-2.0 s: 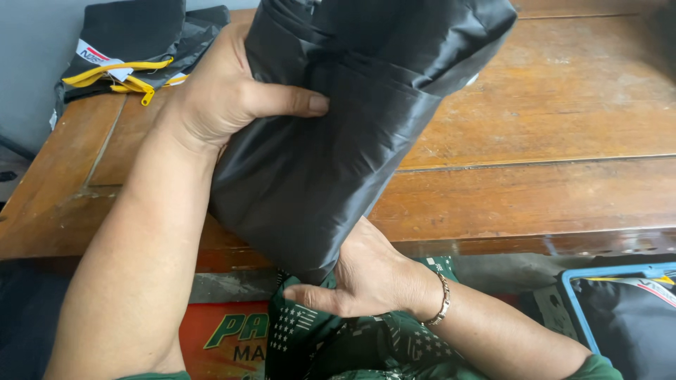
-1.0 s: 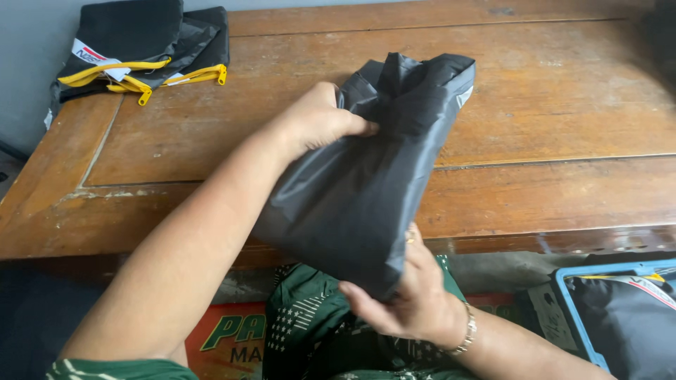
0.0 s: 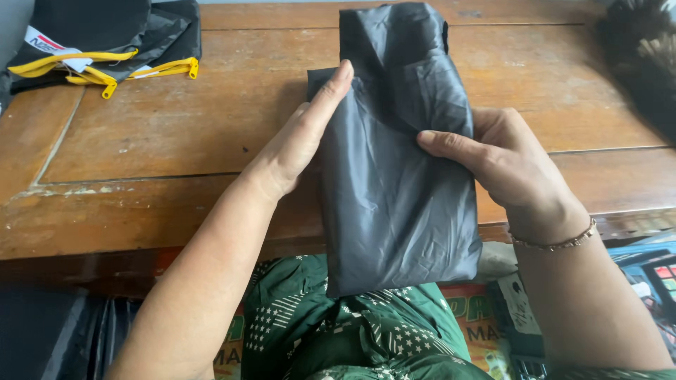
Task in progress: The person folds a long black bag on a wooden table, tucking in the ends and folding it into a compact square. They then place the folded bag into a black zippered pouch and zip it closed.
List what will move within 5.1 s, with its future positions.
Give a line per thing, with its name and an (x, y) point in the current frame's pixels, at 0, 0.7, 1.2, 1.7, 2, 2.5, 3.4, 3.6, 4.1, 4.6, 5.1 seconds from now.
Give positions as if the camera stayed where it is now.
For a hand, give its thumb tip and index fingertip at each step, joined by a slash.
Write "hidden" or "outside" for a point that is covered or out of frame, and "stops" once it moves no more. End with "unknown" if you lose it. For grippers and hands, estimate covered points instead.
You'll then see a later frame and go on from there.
folded black nylon bag: (396, 158) (388, 151) (383, 149) (387, 154) (388, 153) (408, 166) (402, 164) (392, 167) stops
left hand: (344, 69)/(352, 73) (360, 115)/(374, 101) (368, 140)/(364, 113) (333, 119)/(325, 145) (344, 105)/(312, 137) (412, 127)/(339, 67) (424, 85)/(424, 49) (396, 90)/(398, 76) (381, 98)/(382, 82) (420, 87)/(383, 108) (397, 91)/(379, 111)
right hand: (423, 138)/(416, 141) (403, 91)/(396, 95) (392, 75)/(397, 99) (396, 84)/(417, 96) (394, 71)/(391, 95) (393, 79)/(404, 101) (404, 82)/(407, 94) (403, 75)/(397, 93) (426, 52)/(445, 38) (413, 107)/(411, 140) (452, 210)/(455, 215)

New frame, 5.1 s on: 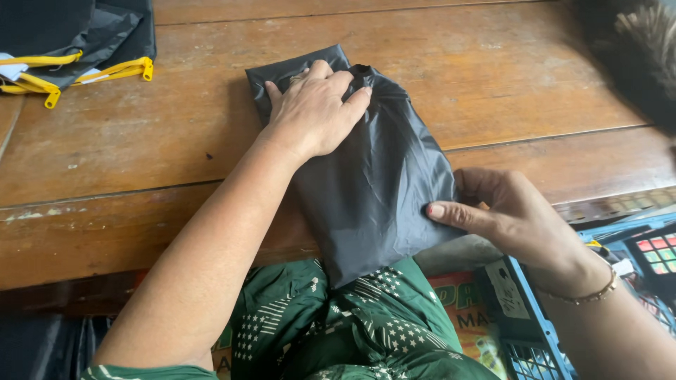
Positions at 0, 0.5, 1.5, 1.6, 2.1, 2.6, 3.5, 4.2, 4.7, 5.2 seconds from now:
folded black nylon bag: (359, 169) (361, 172) (357, 171) (359, 171) (349, 260) (344, 280) (342, 257) (352, 257) (364, 260) (361, 185)
left hand: (364, 85)/(350, 106) (358, 103)/(342, 111) (352, 102)/(338, 107) (352, 102)/(337, 108) (371, 188)/(356, 179) (371, 207)/(362, 194) (259, 295)/(286, 266) (302, 284)/(318, 260) (320, 295)/(329, 252) (321, 233)/(323, 234)
right hand: (428, 210)/(432, 215) (436, 239)/(475, 240) (438, 257)/(421, 152) (417, 250)/(416, 150) (420, 282)/(398, 252) (397, 302)/(363, 288) (391, 290)/(370, 284) (388, 289)/(382, 275) (407, 277)/(388, 234) (417, 214)/(405, 194)

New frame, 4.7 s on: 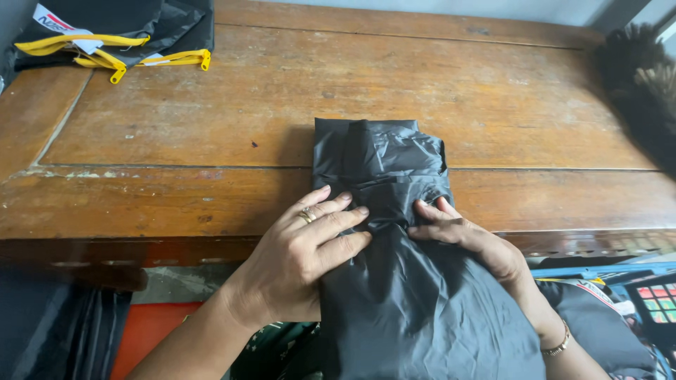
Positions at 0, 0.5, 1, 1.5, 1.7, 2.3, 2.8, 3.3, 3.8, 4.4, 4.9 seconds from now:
folded black nylon bag: (396, 253) (404, 183) (399, 149) (386, 141) (372, 141) (360, 145) (364, 156) (369, 144) (380, 92) (376, 121) (346, 150)
left hand: (360, 276)/(368, 240) (372, 216)/(367, 221) (362, 143)/(341, 180) (359, 137)/(335, 172) (349, 131)/(329, 168) (328, 127)/(288, 96) (343, 105)/(318, 110) (360, 124)/(307, 120) (374, 129)/(347, 35) (342, 165)/(371, 97) (346, 220)/(351, 150)
right hand: (431, 277)/(417, 235) (449, 217)/(437, 199) (459, 150)/(444, 152) (426, 147)/(435, 92) (375, 127)/(368, 83) (358, 125)/(341, 102) (372, 112)/(351, 95) (360, 122)/(376, 112) (405, 126)/(378, 63) (389, 141)/(413, 96) (397, 186)/(369, 109)

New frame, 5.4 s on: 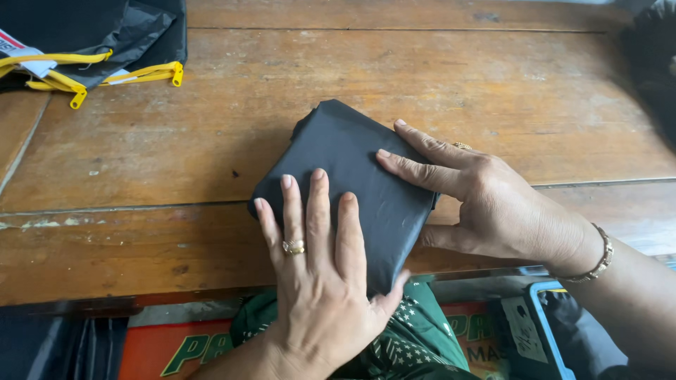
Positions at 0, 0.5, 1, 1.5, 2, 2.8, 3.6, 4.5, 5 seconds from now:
folded black nylon bag: (346, 190) (342, 184) (339, 182) (341, 195) (327, 193) (331, 183) (339, 173) (379, 187) (404, 162)
left hand: (412, 266)/(351, 199) (304, 255)/(335, 204) (312, 254)/(353, 202) (319, 251)/(354, 201) (351, 283)/(342, 199) (372, 245)/(336, 207) (383, 215)/(343, 196) (391, 198)/(334, 161) (384, 218)/(369, 115)
right hand: (408, 237)/(384, 154) (415, 229)/(396, 172) (434, 207)/(412, 177) (300, 147)/(290, 70) (296, 171)/(299, 96) (310, 148)/(309, 85) (311, 152)/(323, 92) (370, 125)/(388, 93) (432, 199)/(501, 56)

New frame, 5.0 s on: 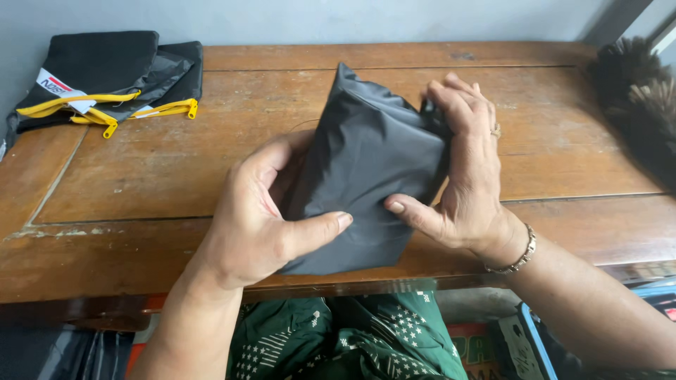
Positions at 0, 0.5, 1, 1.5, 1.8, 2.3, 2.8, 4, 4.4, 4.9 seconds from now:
folded black nylon bag: (364, 174) (355, 190) (357, 191) (338, 180) (341, 174) (335, 138) (369, 156) (381, 164) (380, 175) (354, 203)
black pouch with yellow zipper: (95, 69) (95, 69) (95, 69) (95, 69) (95, 69) (95, 69) (95, 69) (211, 55) (221, 110) (248, 138)
left hand: (347, 218)/(337, 138) (345, 219)/(353, 159) (356, 207)/(358, 153) (317, 188)/(266, 144) (320, 186)/(270, 147) (282, 95)/(257, 91) (325, 111)/(304, 135) (181, 35)/(183, 26) (252, 103)/(254, 107) (305, 114)/(310, 111)
right hand: (390, 204)/(436, 92) (419, 172)/(424, 148) (383, 87)/(384, 93) (404, 89)/(397, 69) (406, 98)/(383, 90) (352, 45)/(366, 81) (344, 84)/(373, 115) (354, 89)/(385, 125) (354, 92)/(360, 112) (319, 140)/(316, 120)

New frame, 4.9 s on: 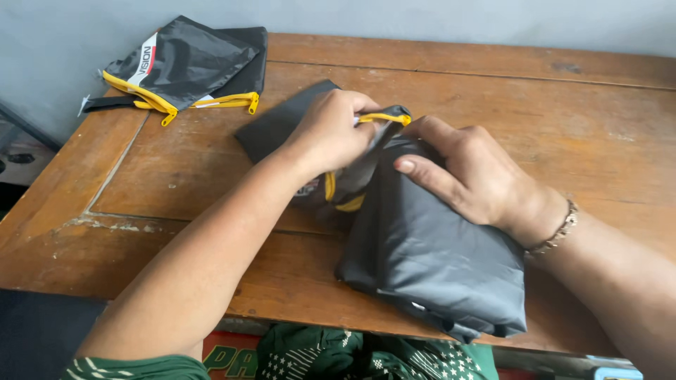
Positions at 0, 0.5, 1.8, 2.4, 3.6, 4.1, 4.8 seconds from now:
folded black nylon bag: (433, 243) (421, 250) (426, 192) (428, 185) (454, 170) (458, 160) (473, 157)
black pouch with yellow zipper: (312, 142) (295, 149) (407, 94) (419, 92) stops
left hand: (380, 123)/(384, 120) (384, 145)/(362, 166) (350, 139)/(341, 127) (370, 134)/(361, 130) (396, 118)/(395, 111) (401, 128)/(399, 125) (419, 136)/(404, 135)
right hand: (404, 165)/(397, 137) (393, 164)/(416, 140) (456, 101)/(458, 104) (475, 91)/(472, 97) (500, 85)/(500, 104) (514, 65)/(527, 104) (505, 60)/(513, 99)

